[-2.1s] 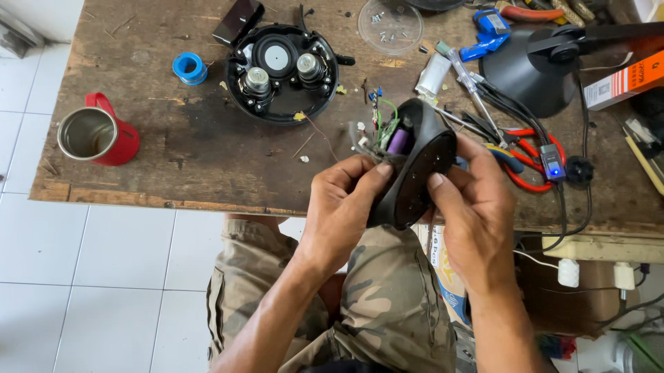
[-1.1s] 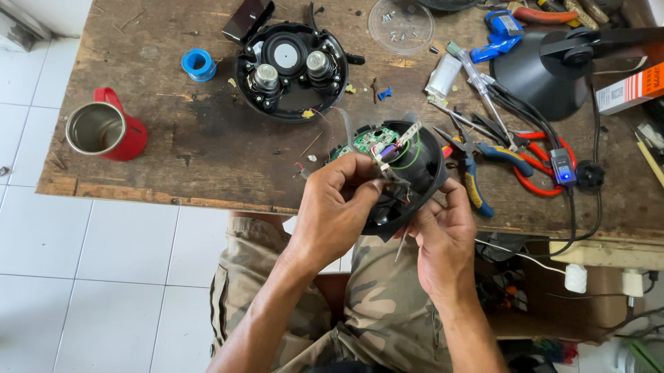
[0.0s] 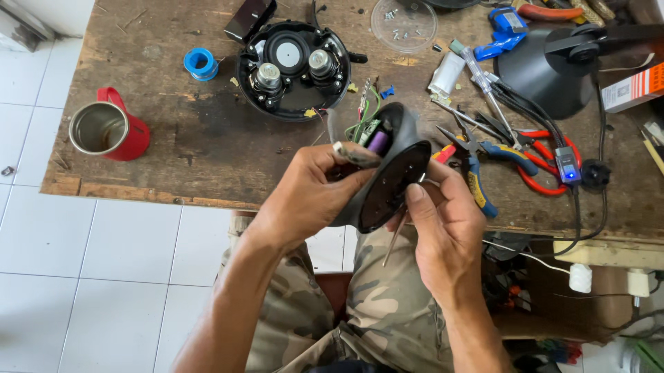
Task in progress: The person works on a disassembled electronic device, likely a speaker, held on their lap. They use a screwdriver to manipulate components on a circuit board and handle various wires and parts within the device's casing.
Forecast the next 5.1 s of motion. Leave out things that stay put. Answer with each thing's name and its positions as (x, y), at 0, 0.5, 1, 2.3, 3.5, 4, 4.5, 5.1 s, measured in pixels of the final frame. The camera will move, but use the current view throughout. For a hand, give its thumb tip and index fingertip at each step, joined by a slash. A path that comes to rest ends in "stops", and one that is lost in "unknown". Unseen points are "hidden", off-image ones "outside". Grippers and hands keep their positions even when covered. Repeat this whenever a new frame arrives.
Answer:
black speaker shell with circuit board: (384, 171) (369, 168) (383, 174) (345, 158) (373, 156) (368, 154) (352, 156) (359, 161)
metal tweezers: (399, 228) (396, 232) (418, 230) (454, 209) (455, 207) (453, 206) (514, 211) hidden
left hand: (379, 170)/(387, 169) (365, 165)/(372, 164) (376, 170)/(385, 177) (342, 146)/(343, 140) (362, 149)/(368, 150) (359, 148)/(364, 148) (346, 143)/(351, 141) (356, 152)/(360, 147)
right hand: (414, 189)/(411, 159) (387, 182)/(401, 167) (395, 185)/(414, 173) (454, 190)/(456, 179) (436, 197)/(435, 187) (433, 198)/(437, 187) (471, 186)/(445, 179) (420, 185)/(387, 169)

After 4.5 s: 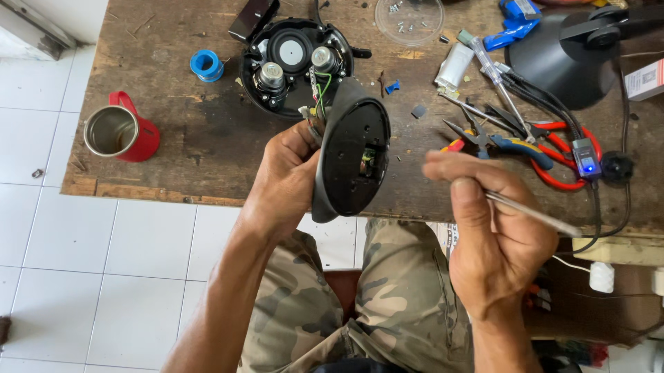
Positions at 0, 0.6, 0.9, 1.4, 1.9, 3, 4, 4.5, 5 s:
black speaker shell with circuit board: (351, 151) (358, 157) (360, 159) (359, 161) (366, 163) (389, 170) (362, 168) stops
metal tweezers: (514, 205) hidden hidden hidden hidden (433, 192) (387, 187) (370, 175) (368, 172)
left hand: (344, 139)/(350, 136) (354, 147)/(358, 142) (353, 153)/(358, 146) (355, 153)/(357, 150) (355, 155)/(363, 152) (383, 161)/(388, 167) (306, 178)/(308, 154) (332, 191)/(330, 160) (343, 191)/(334, 156)
right hand: (468, 180)/(442, 173) (418, 180)/(383, 164) (420, 181)/(386, 166) (420, 187)/(385, 172) (416, 185)/(386, 174) (429, 201)/(415, 185) (385, 180)/(378, 172) (363, 179)/(358, 166) (359, 172)/(350, 164)

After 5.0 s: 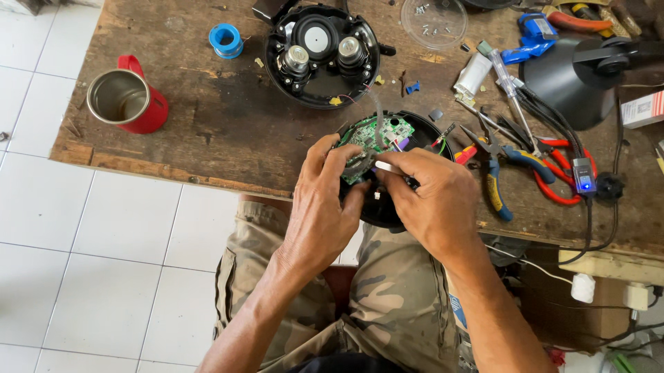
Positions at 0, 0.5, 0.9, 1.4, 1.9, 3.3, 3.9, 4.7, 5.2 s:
black speaker shell with circuit board: (389, 166) (389, 165) (389, 165) (388, 167) (401, 169) (414, 168) stops
metal tweezers: (392, 169) (392, 168) (384, 172) (388, 172) (421, 181) (421, 191) stops
left hand: (364, 185)/(359, 149) (363, 173)/(364, 165) (358, 172)/(360, 171) (351, 161)/(327, 121) (373, 176)/(367, 134) (381, 169)/(373, 139) (377, 181)/(363, 144) (387, 171)/(364, 139) (390, 174)/(370, 142)
right hand: (383, 168)/(376, 158) (383, 168)/(380, 161) (381, 171)/(372, 160) (385, 169)/(371, 162) (400, 174)/(396, 173) (402, 179)/(404, 190) (408, 192)/(404, 197) (409, 184)/(404, 184) (410, 187)/(406, 189)

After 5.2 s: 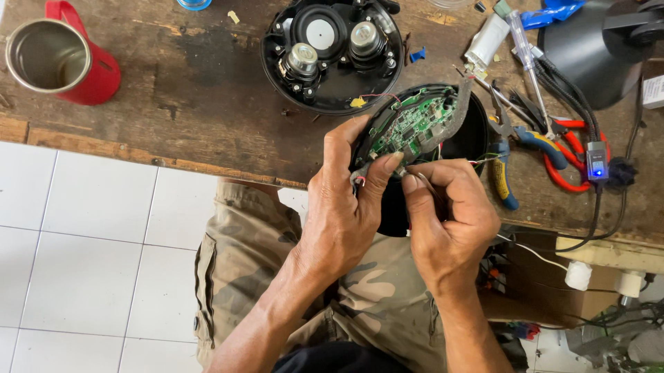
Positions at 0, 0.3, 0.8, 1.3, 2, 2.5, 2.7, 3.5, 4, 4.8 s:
metal tweezers: (427, 186) (429, 186) (448, 187) (452, 192) (440, 190) (439, 188) (440, 190) (450, 189) (449, 195) (436, 185)
right hand: (413, 176)/(409, 177) (414, 178)/(412, 175) (427, 183)/(423, 184) (420, 190)/(434, 194) (415, 181)/(415, 183) (413, 178)/(413, 180) (414, 178)/(417, 177) (417, 179)/(415, 181) (417, 178)/(415, 185) (415, 177)/(416, 187)

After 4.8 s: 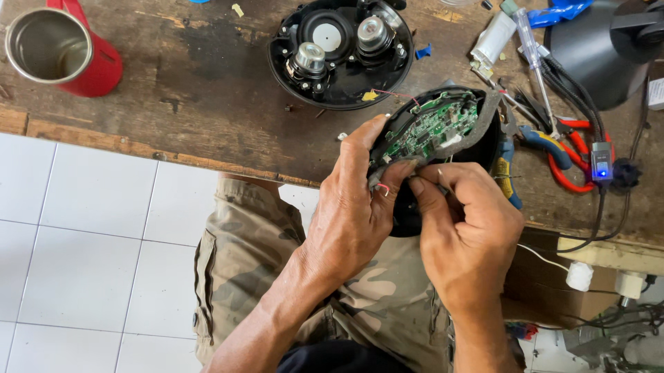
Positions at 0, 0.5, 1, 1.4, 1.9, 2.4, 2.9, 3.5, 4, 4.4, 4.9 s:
black speaker shell with circuit board: (432, 153) (433, 154) (434, 154) (432, 155) (436, 154) (409, 161) (392, 172) (395, 182) (398, 179) stops
metal tweezers: (442, 182) (444, 181) (452, 181) (458, 182) (461, 177) (565, 190) (473, 151) (489, 158) (497, 151) (504, 141) (506, 139)
left hand: (401, 168)/(382, 121) (406, 171)/(383, 122) (405, 168)/(385, 120) (394, 159)/(378, 124) (397, 158)/(383, 122) (360, 124)/(355, 104) (370, 124)/(366, 92) (430, 164)/(438, 159) (424, 159)/(425, 150) (430, 151)/(421, 150) (428, 152)/(419, 149)
right hand: (420, 175)/(421, 185) (420, 175)/(421, 186) (417, 174)/(420, 182) (420, 178)/(442, 172) (417, 174)/(442, 176) (515, 170)/(512, 162) (434, 159)/(444, 122) (442, 162)/(447, 134) (453, 140)/(450, 125) (456, 132)/(456, 118) (456, 131)/(457, 116)

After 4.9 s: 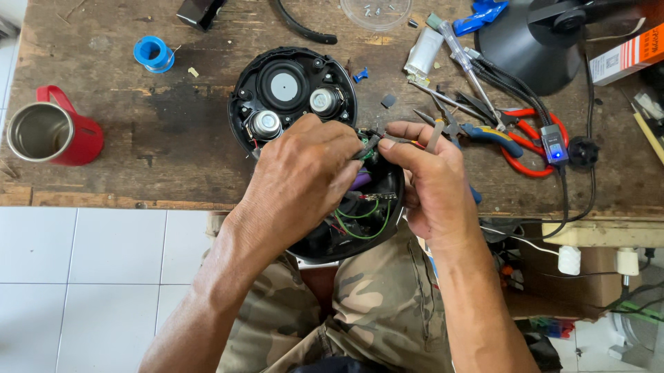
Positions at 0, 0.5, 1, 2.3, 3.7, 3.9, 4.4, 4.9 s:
metal tweezers: (432, 143) (445, 151) hidden (415, 167) (412, 160) (413, 158) (415, 156) (413, 148)
left hand: (358, 166)/(347, 166) (311, 139)/(311, 107) (306, 184)/(283, 155) (308, 201)/(294, 157) (290, 182)/(297, 134) (289, 182)/(298, 137) (293, 177)/(305, 147) (300, 187)/(282, 130)
right hand: (384, 144)/(388, 130) (402, 151)/(400, 138) (390, 160)/(395, 153) (375, 174)/(387, 140) (383, 176)/(381, 136) (386, 174)/(384, 135) (389, 174)/(383, 135) (395, 157)/(383, 132)

